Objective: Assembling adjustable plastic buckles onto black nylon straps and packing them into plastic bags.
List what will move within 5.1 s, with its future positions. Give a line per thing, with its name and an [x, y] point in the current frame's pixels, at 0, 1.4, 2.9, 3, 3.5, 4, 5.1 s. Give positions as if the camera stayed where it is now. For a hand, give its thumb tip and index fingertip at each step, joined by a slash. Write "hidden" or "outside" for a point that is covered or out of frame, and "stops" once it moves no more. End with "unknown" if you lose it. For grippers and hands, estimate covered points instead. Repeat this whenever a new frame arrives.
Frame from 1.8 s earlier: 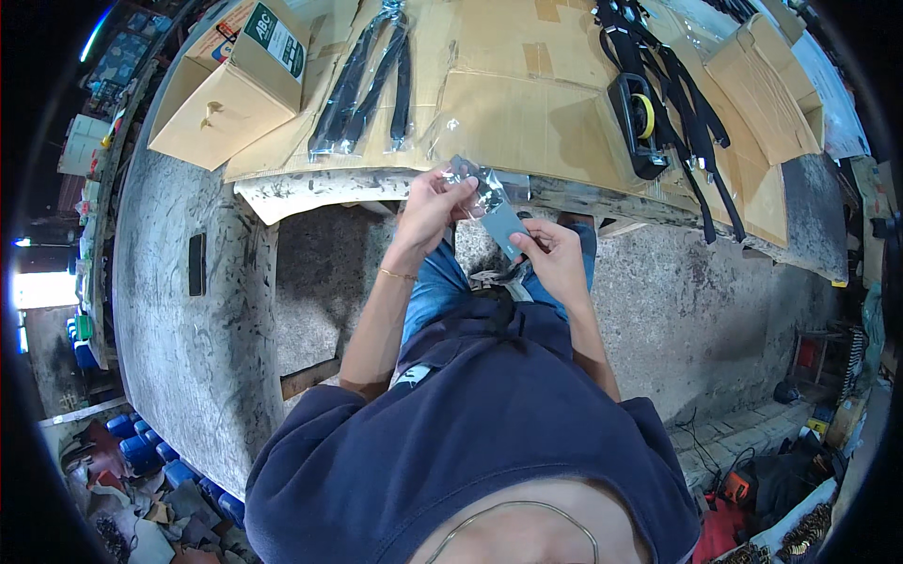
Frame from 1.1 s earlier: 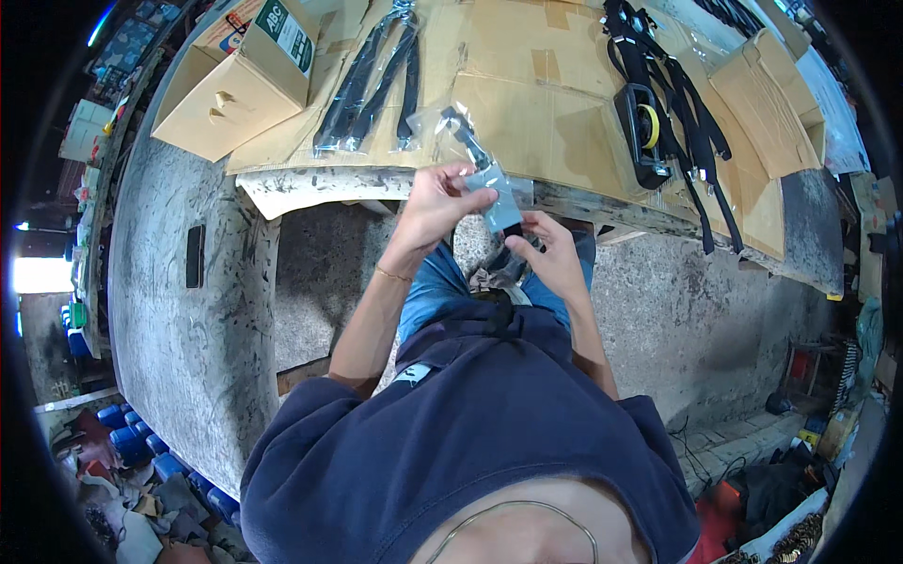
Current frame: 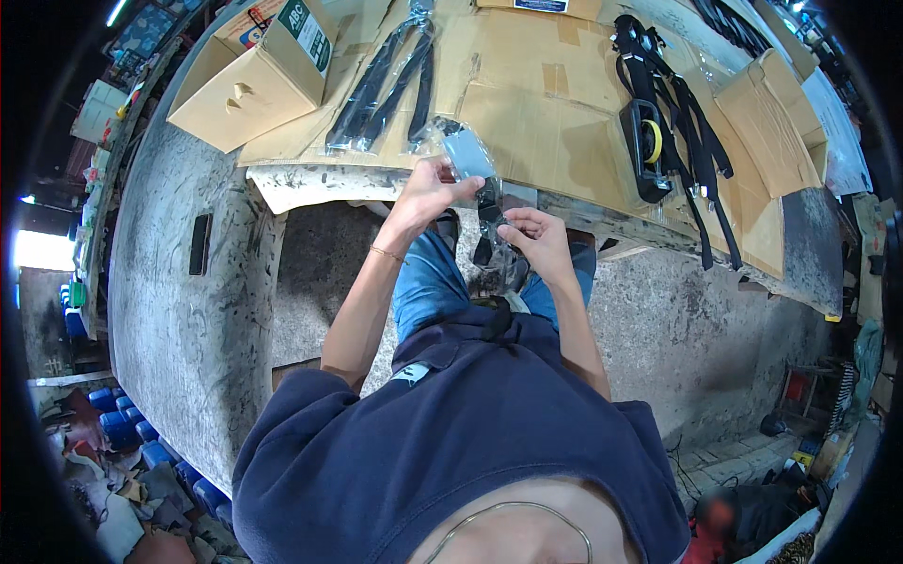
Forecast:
black nylon strap with grey tag: [483, 190] [497, 215] [494, 206] [495, 205] [502, 199] [509, 192] [523, 192]
clear plastic bag: [467, 158] [495, 206] [494, 197] [495, 196] [502, 196] [509, 189] [523, 194]
left hand: [478, 181]/[476, 173] [492, 228]/[491, 206] [484, 224]/[473, 212] [486, 224]/[473, 207] [492, 213]/[482, 174] [502, 212]/[494, 183] [507, 208]/[500, 198]
right hand: [501, 232]/[503, 218] [513, 214]/[512, 199] [500, 218]/[494, 200] [503, 219]/[497, 201] [510, 210]/[503, 207] [522, 197]/[511, 198] [540, 198]/[539, 176]

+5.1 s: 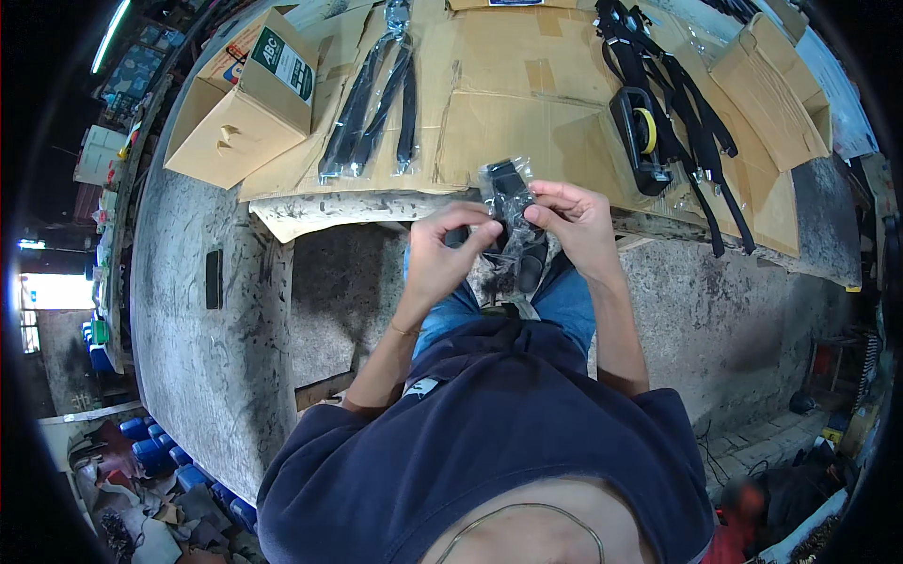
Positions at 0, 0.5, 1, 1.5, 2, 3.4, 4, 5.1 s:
black nylon strap with grey tag: [511, 206] [514, 200] [523, 201] [523, 200] [519, 199] [518, 233] [523, 243] [501, 209]
clear plastic bag: [511, 209] [514, 203] [523, 204] [522, 206] [519, 204] [519, 236] [523, 246] [500, 215]
left hand: [495, 225]/[488, 214] [501, 212]/[503, 205] [510, 213]/[511, 205] [512, 223]/[507, 217] [506, 217]/[506, 210] [503, 243]/[502, 241] [507, 253]/[506, 253] [497, 224]/[498, 222]
right hand: [528, 211]/[526, 187] [535, 205]/[530, 202] [541, 203]/[537, 179] [539, 200]/[534, 176] [533, 202]/[530, 179] [671, 167]/[668, 176] [670, 189]/[670, 192] [589, 213]/[585, 207]

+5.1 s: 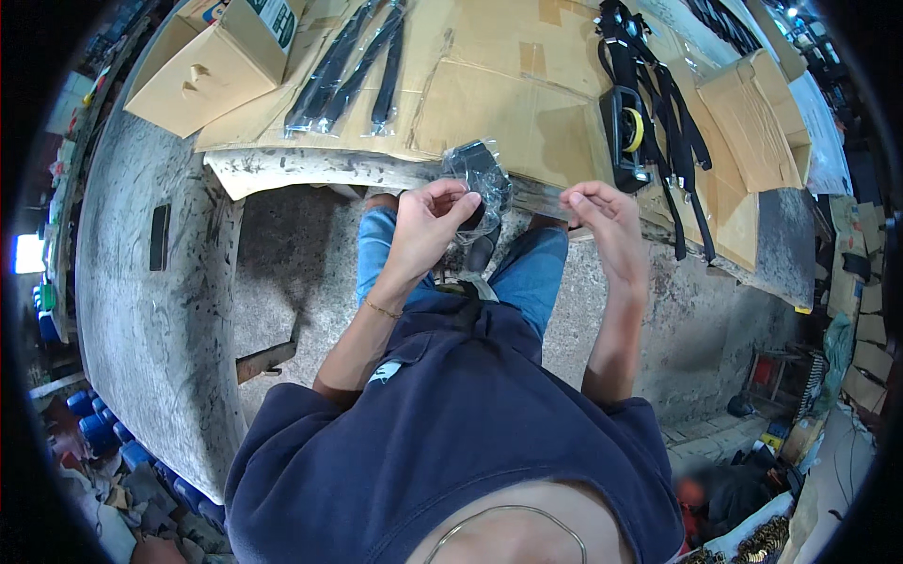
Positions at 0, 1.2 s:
right hand: [570, 199]/[566, 193] [504, 192]/[503, 186]

